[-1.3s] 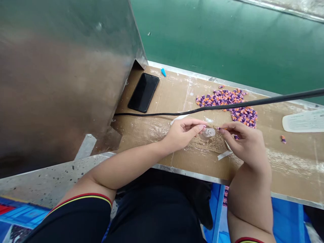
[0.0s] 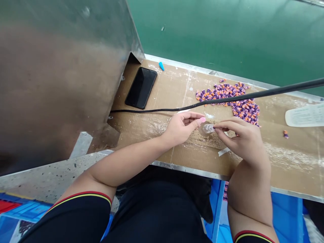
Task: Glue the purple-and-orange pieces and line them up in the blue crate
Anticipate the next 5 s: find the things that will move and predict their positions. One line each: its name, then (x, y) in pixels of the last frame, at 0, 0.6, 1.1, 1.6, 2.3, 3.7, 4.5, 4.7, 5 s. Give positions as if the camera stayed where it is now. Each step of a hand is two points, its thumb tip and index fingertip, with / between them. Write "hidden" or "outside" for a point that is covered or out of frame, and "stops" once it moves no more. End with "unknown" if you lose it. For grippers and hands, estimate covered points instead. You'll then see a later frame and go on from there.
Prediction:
small purple-and-orange piece: (214, 128) (225, 121) (211, 124) (211, 126) (204, 135) (209, 124) (208, 125) stops
small pink cap piece: (203, 119) (203, 121) (207, 121) (200, 122) (200, 127) (206, 123) stops
left hand: (209, 121)/(206, 119) (210, 121)/(204, 122) (213, 122)/(207, 124) (215, 127)/(202, 127) (207, 134)/(204, 138) (212, 122)/(207, 124) (212, 124)/(206, 126) (211, 124)/(206, 128) (210, 124)/(206, 130)
right hand: (218, 128)/(213, 129) (225, 123)/(222, 123) (212, 127)/(210, 127) (211, 127)/(210, 125) (206, 136)/(204, 139) (208, 127)/(207, 124) (207, 126)/(206, 127) (207, 127)/(206, 129) (205, 128)/(204, 130)

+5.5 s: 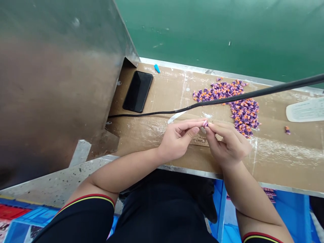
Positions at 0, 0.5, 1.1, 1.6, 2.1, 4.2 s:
small purple-and-orange piece: (207, 124) (207, 124) (225, 138) (292, 222) (272, 206) hidden
small pink cap piece: (205, 124) (204, 123) (223, 136) hidden hidden hidden
left hand: (203, 128)/(208, 125) (203, 129)/(209, 125) (204, 133)/(208, 126) (214, 135)/(203, 125) unknown
right hand: (205, 128)/(205, 126) (206, 127)/(204, 127) (223, 142)/(224, 140) (306, 224)/(299, 227) (272, 202)/(273, 203) (251, 111)/(242, 106)

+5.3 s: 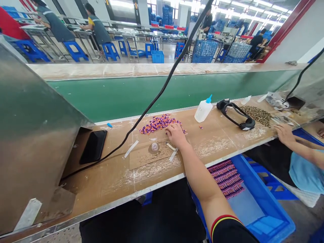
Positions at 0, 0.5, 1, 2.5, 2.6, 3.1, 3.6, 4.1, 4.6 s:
small purple-and-orange piece: hidden (165, 129) (161, 132) (154, 146) (155, 147) (151, 144) (148, 145) stops
small pink cap piece: hidden hidden (107, 198) (144, 149) (145, 148) (144, 146) stops
right hand: (167, 131)/(163, 131) (165, 130)/(161, 130) (161, 134)/(158, 134) (156, 146)/(154, 148) (156, 146)/(154, 147) (152, 145)/(151, 145) (148, 149)/(146, 147) (147, 148)/(144, 147) (147, 148)/(146, 149)

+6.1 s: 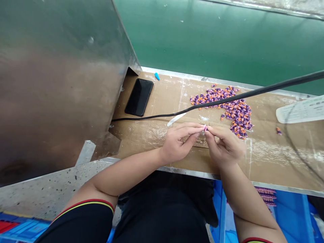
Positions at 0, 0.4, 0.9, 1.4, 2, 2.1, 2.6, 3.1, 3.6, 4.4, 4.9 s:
small purple-and-orange piece: (206, 129) (206, 129) (229, 149) (235, 157) (237, 157) (237, 158) (235, 154) hidden hidden hidden hidden
small pink cap piece: (205, 128) (204, 128) (227, 149) (233, 157) (235, 156) (235, 157) hidden hidden hidden hidden hidden
left hand: (200, 135)/(207, 132) (199, 134)/(207, 132) (195, 132)/(201, 130) (195, 136)/(199, 133) (193, 132)/(196, 129) (194, 132)/(196, 129) (193, 131)/(195, 128) (194, 131)/(194, 127) (195, 131)/(192, 126) (191, 128)/(189, 122) (194, 130)/(192, 125)
right hand: (205, 131)/(203, 131) (205, 132)/(202, 130) (232, 149)/(227, 150) (239, 159)/(233, 160) (234, 157)/(234, 157) (233, 158)/(234, 155) (232, 155)/(231, 156) (230, 153)/(230, 155) (230, 152)/(230, 154) (230, 153)/(231, 153) (230, 152)/(233, 154)

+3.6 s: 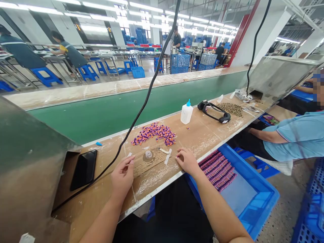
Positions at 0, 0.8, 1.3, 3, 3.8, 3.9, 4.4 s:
small purple-and-orange piece: hidden hidden hidden (197, 151) (236, 167) (240, 172) (241, 171)
left hand: (133, 160)/(135, 159) (130, 160)/(132, 158) (131, 160)/(133, 159) (132, 159)/(135, 158) (137, 158)/(136, 158) stops
right hand: (175, 158)/(176, 158) (176, 158)/(175, 158) (175, 158)/(176, 157) (195, 150)/(197, 152) (233, 161)/(233, 164) (237, 165)/(238, 167) (237, 170)/(240, 170)

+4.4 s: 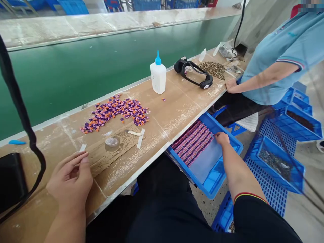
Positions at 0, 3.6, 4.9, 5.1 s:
small purple-and-orange piece: hidden (99, 138) (95, 145) (87, 149)
small pink cap piece: hidden outside (80, 153) (80, 152)
left hand: (87, 156)/(87, 154) outside (71, 153)/(92, 150) (71, 153)/(89, 149)
right hand: (212, 136)/(214, 135) (94, 142)/(102, 138) (94, 144)/(95, 145) (85, 149)/(88, 149)

